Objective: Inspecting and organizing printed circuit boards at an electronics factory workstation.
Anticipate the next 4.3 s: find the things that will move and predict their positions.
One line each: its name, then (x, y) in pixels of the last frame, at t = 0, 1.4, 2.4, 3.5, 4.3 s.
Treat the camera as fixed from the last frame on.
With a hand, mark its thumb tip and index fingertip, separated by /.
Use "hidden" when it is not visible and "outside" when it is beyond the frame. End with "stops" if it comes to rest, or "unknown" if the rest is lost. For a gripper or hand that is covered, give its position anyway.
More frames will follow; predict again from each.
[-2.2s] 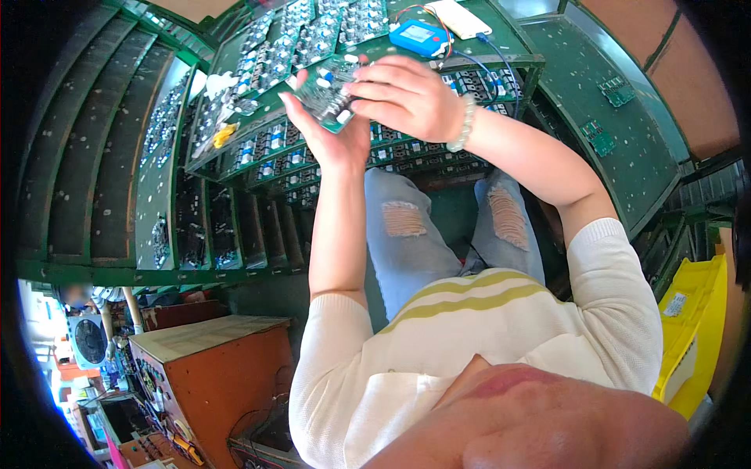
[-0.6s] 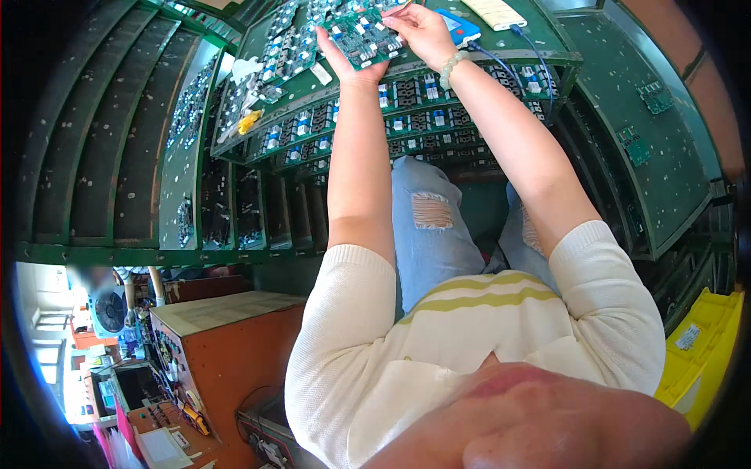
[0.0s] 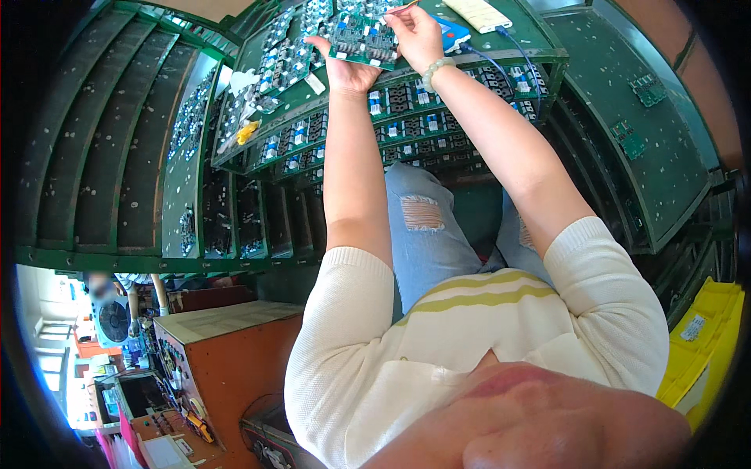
green circuit board panel: (363, 39) (379, 47) (366, 40) (369, 43) (362, 47)
left hand: (307, 40)/(364, 14) (349, 30)/(390, 24) (335, 33)/(383, 21) (341, 35)/(375, 23) (332, 40)/(366, 26)
right hand: (387, 20)/(389, 19) (401, 17)/(401, 14) (393, 22)/(388, 23) (396, 28)/(393, 31) (392, 36)/(388, 35)

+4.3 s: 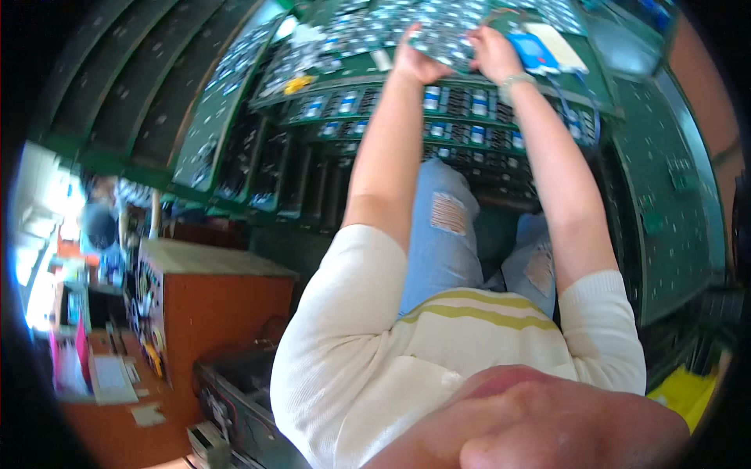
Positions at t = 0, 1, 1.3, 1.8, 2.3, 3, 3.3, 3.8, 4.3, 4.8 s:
green circuit board panel: (445, 40) (466, 35) (471, 37) (450, 40) (440, 40) (442, 35) (454, 24) (457, 31) stops
red test cable with connector: (498, 15) (505, 22) (509, 24) (485, 25) (470, 34) (478, 24) (491, 22) stops
left hand: (419, 23)/(456, 22) (436, 20)/(470, 18) (435, 20)/(469, 19) (422, 21)/(465, 27) (415, 26)/(443, 22) (416, 25)/(450, 23) (413, 22)/(452, 36) (437, 20)/(463, 29) (440, 24)/(464, 30) unknown
right hand: (477, 41)/(472, 39) (490, 37)/(489, 38) (490, 38)/(489, 38) (484, 31)/(484, 36) (468, 45)/(474, 45) (460, 46)/(466, 45) (475, 38)/(477, 37) (474, 42)/(478, 41) stops

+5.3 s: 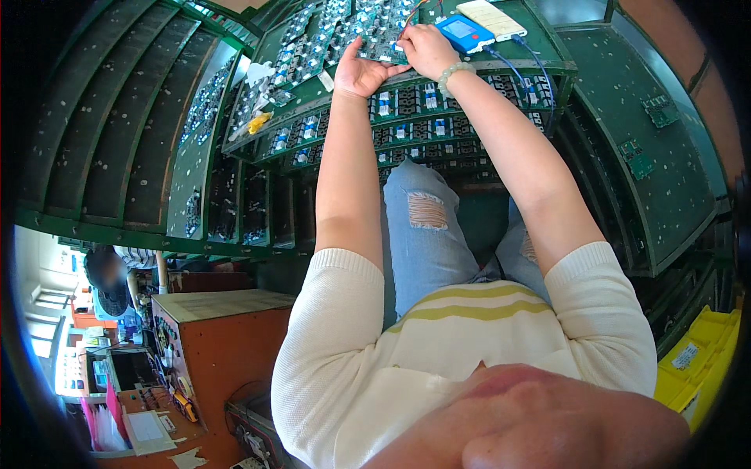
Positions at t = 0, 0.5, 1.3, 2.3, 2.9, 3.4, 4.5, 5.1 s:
green circuit board panel: (383, 39) (383, 39) (383, 40) (383, 39) (383, 39) (384, 40) (387, 40) (301, 72)
red test cable with connector: (412, 14) (412, 14) (411, 15) (413, 14) (414, 14) (414, 15) (426, 9) (408, 24)
right hand: (401, 43)/(406, 41) (402, 43)/(405, 41) (401, 44)/(406, 41) (402, 44)/(406, 42) (401, 44)/(405, 42) (403, 44)/(405, 42) (411, 28)/(414, 27) (407, 31)/(415, 34)

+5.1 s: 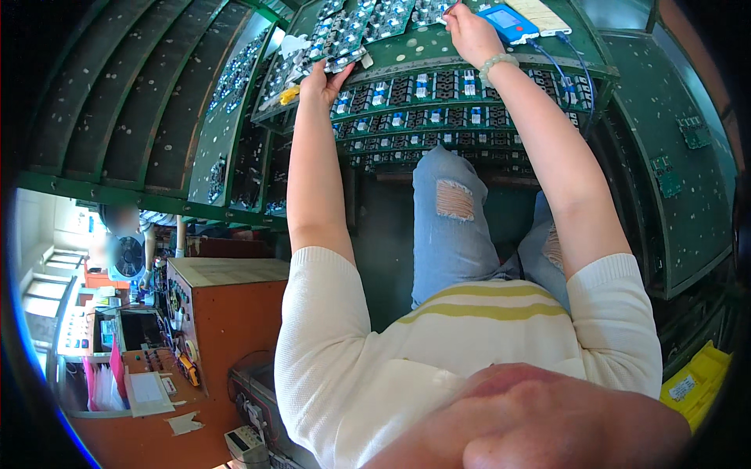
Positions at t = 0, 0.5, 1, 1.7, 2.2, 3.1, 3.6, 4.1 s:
green circuit board panel: (338, 47) (333, 57) stops
red test cable with connector: (452, 8) (452, 6) (452, 8) (487, 6) (512, 7) stops
left hand: (323, 60)/(333, 60) (317, 56)/(303, 70) (316, 59)/(302, 73) (430, 19)/(416, 12) (429, 23)/(436, 35) (421, 32)/(418, 36) (431, 35)/(426, 39) (427, 37)/(419, 37)
right hand: (450, 16)/(458, 19) (448, 20)/(451, 17) (450, 19)/(458, 24) (434, 32)/(442, 39) (521, 79)/(527, 77) (702, 147)/(697, 158) (692, 139)/(699, 160) (696, 146)/(689, 158)

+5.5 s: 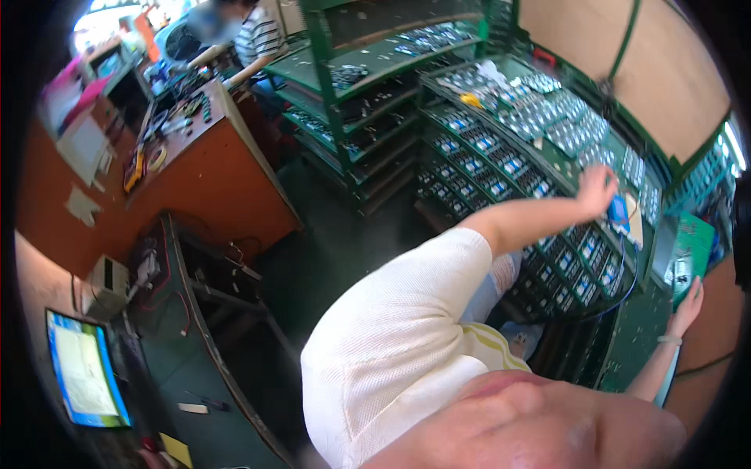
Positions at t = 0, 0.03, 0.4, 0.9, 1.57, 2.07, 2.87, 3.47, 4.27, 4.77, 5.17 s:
green circuit board panel: (692, 249) (691, 247) (621, 162) (635, 177) (615, 166) (592, 162) (595, 166) stops
small green circuit board strip: (681, 277) (681, 268) (668, 252) (637, 218) (667, 248) (656, 251) stops
red test cable with connector: (641, 214) (641, 214) (641, 214) (641, 214) (641, 214) (641, 214) (641, 206) (638, 179) (639, 183) (640, 180) (636, 176)
left hand: (614, 183)/(609, 176) (622, 186)/(617, 181) (629, 146)/(612, 148) (625, 149)/(643, 170) (604, 144)/(623, 151) (577, 138)/(606, 157) (581, 135)/(608, 161) (595, 141)/(617, 177) stops
right hand: (698, 281)/(695, 279) (697, 272)/(696, 270) (628, 188)/(632, 169) (635, 212)/(652, 190) (663, 255)/(673, 245) (650, 270)/(655, 256) (628, 225)/(639, 232) (632, 175)/(632, 176) (619, 180)/(623, 181) stops

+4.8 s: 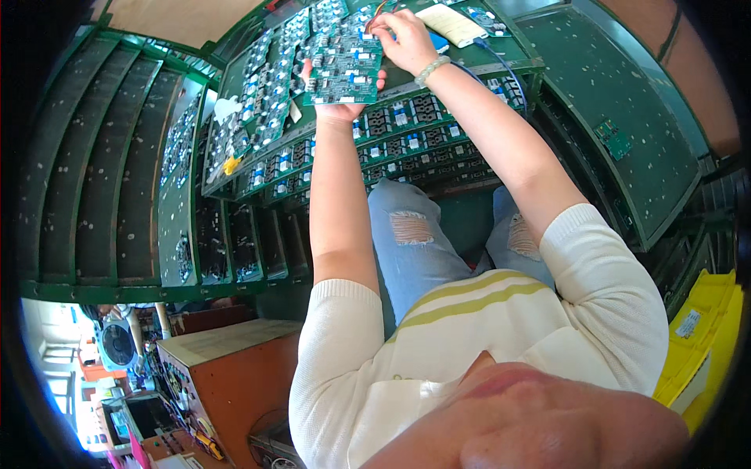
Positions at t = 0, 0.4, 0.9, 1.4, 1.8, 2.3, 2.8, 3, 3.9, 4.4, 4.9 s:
red test cable with connector: (378, 12) (371, 15) (373, 13) (374, 21) (372, 23) (381, 25) (366, 30) (367, 30) (367, 31) (367, 30) (357, 32)
right hand: (376, 32)/(376, 26) (380, 33)/(371, 28) (382, 32)/(374, 28) (374, 32)/(381, 30) (375, 32)/(381, 31) (378, 26)/(386, 29) (364, 46)/(370, 44) (364, 49)/(371, 46) (366, 48)/(372, 44) (364, 50)/(372, 46) (429, 8)/(422, 0)

